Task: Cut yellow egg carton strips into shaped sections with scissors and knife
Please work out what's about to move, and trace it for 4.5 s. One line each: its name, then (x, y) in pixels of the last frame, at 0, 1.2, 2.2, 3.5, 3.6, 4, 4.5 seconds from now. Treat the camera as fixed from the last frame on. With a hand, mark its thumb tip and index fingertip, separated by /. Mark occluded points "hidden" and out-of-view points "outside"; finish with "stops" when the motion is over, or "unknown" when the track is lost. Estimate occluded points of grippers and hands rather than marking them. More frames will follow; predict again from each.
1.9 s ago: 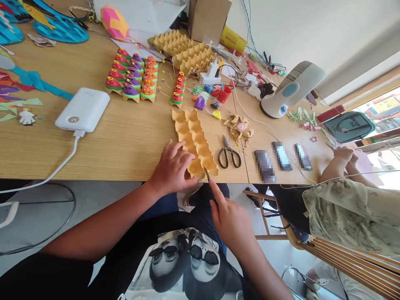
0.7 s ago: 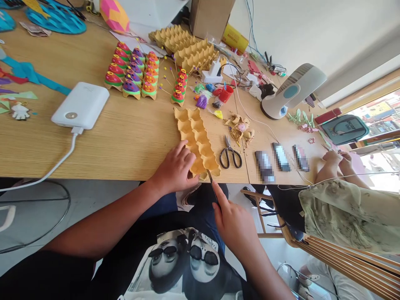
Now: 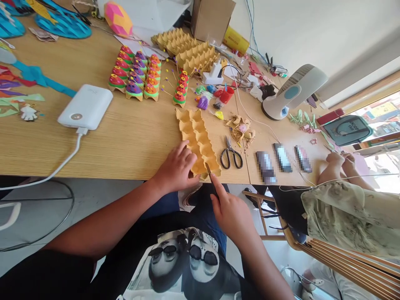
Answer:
right hand: (214, 197)/(212, 175) (218, 204)/(215, 182) (217, 202)/(214, 179) (218, 204)/(216, 181) (216, 200)/(215, 178) (213, 196)/(212, 174) (215, 205)/(214, 184)

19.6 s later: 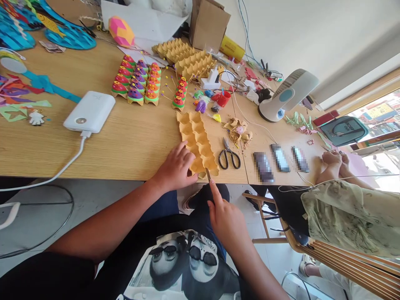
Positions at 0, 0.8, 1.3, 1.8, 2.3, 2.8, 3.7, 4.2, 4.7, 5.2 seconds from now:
small dark-handled knife: (209, 177) (209, 173) (210, 177) (209, 176) (209, 176) (208, 172) (207, 169) (207, 170) stops
right hand: (212, 202)/(212, 181) (212, 198)/(212, 178) (214, 204)/(213, 183) (213, 202)/(212, 181) (212, 200)/(212, 179) (211, 198)/(212, 177) (210, 194)/(210, 173) (210, 197)/(211, 177) stops

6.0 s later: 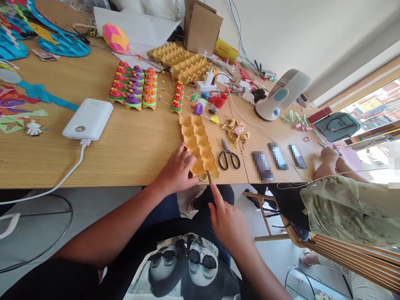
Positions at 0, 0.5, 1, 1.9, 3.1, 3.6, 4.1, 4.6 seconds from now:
right hand: (213, 204)/(212, 183) (213, 205)/(212, 184) (214, 206)/(213, 184) (217, 212)/(213, 190) (214, 205)/(212, 181) (214, 202)/(212, 180) (214, 201)/(212, 179) (213, 198)/(212, 176)

